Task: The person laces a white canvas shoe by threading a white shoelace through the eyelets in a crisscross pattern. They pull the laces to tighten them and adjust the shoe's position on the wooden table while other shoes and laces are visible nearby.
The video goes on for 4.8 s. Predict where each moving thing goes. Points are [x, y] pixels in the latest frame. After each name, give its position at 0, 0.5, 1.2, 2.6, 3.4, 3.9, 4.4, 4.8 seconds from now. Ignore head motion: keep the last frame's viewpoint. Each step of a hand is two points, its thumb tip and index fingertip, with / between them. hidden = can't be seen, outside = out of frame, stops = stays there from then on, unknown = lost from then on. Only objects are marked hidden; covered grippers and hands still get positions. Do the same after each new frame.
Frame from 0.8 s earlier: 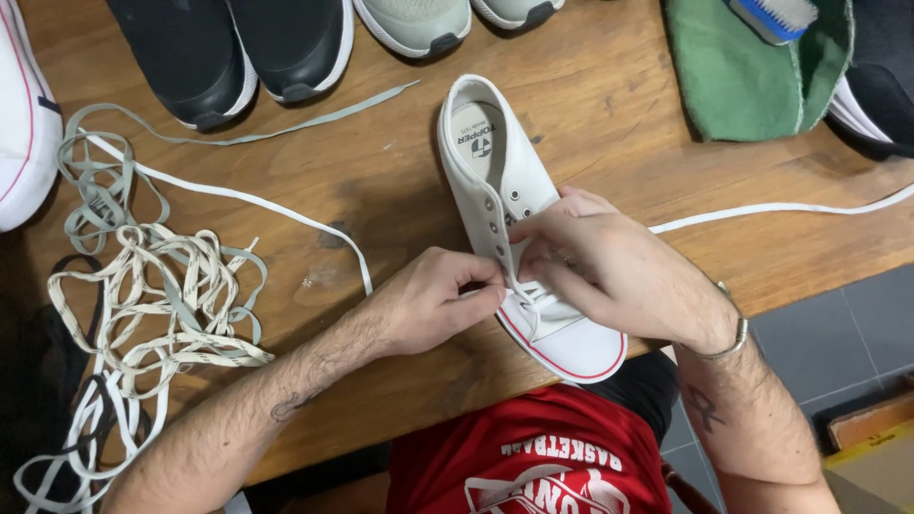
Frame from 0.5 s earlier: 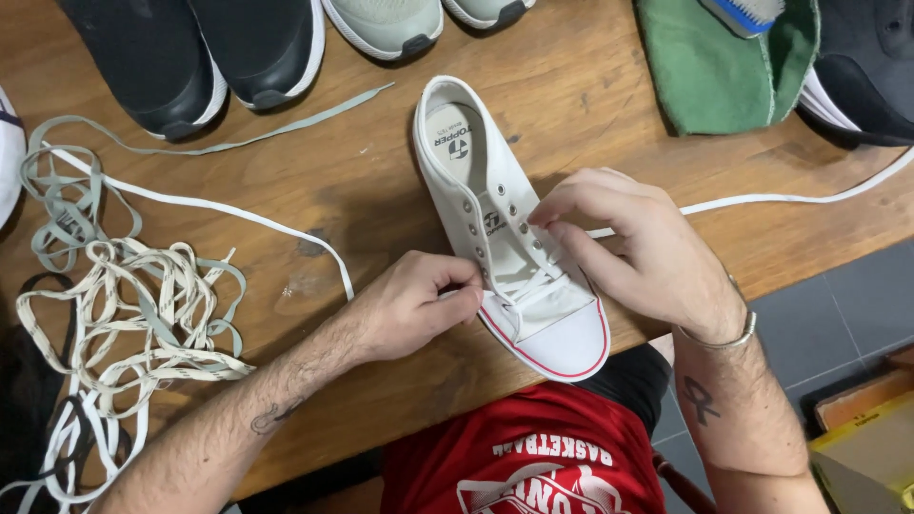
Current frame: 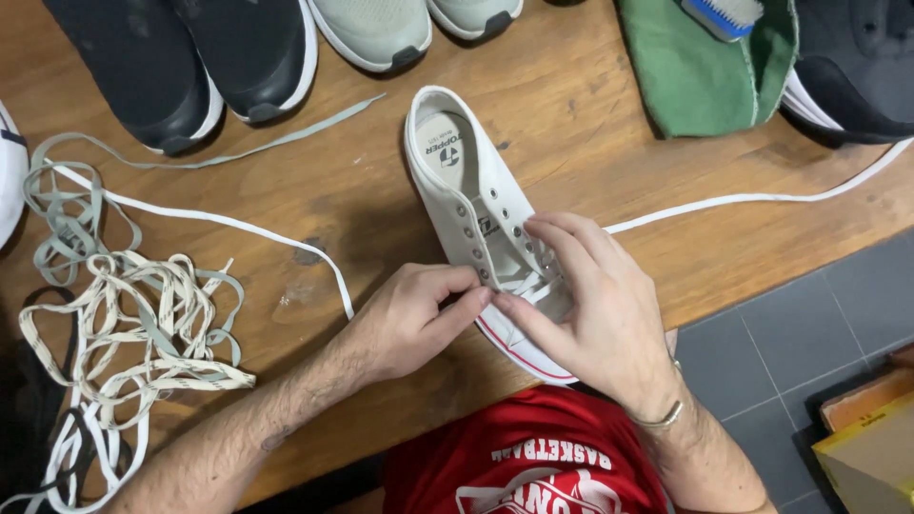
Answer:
white canvas shoe with red trim: [493, 236] [489, 236] [503, 245] [512, 236] [508, 264] [508, 264] [508, 264] [487, 227]
white flat shoelace: [523, 290] [520, 293] [528, 288] [612, 290] [545, 300] [512, 288] [530, 275] [503, 311]
left hand: [486, 288]/[448, 316] [480, 286]/[455, 323] [423, 285]/[392, 320] [640, 318]/[635, 284] [514, 122]/[513, 128] [523, 138]/[524, 132] [536, 189]/[568, 176] [489, 303]/[508, 280]
right hand: [499, 296]/[529, 227] [504, 284]/[520, 225] [603, 248]/[612, 270] [635, 329]/[626, 332] [835, 316]/[811, 344] outside outside [522, 314]/[520, 321]

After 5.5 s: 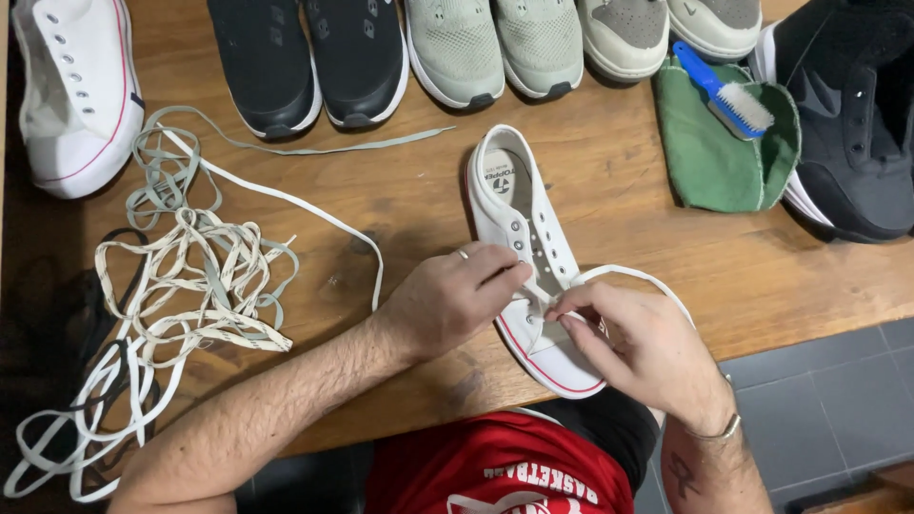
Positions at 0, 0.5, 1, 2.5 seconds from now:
left hand: [520, 278]/[524, 274] [505, 290]/[517, 276] [510, 287]/[513, 273] [519, 296]/[521, 266]
right hand: [562, 320]/[555, 312] [560, 290]/[552, 278] [548, 290]/[538, 268] [588, 272]/[604, 265]

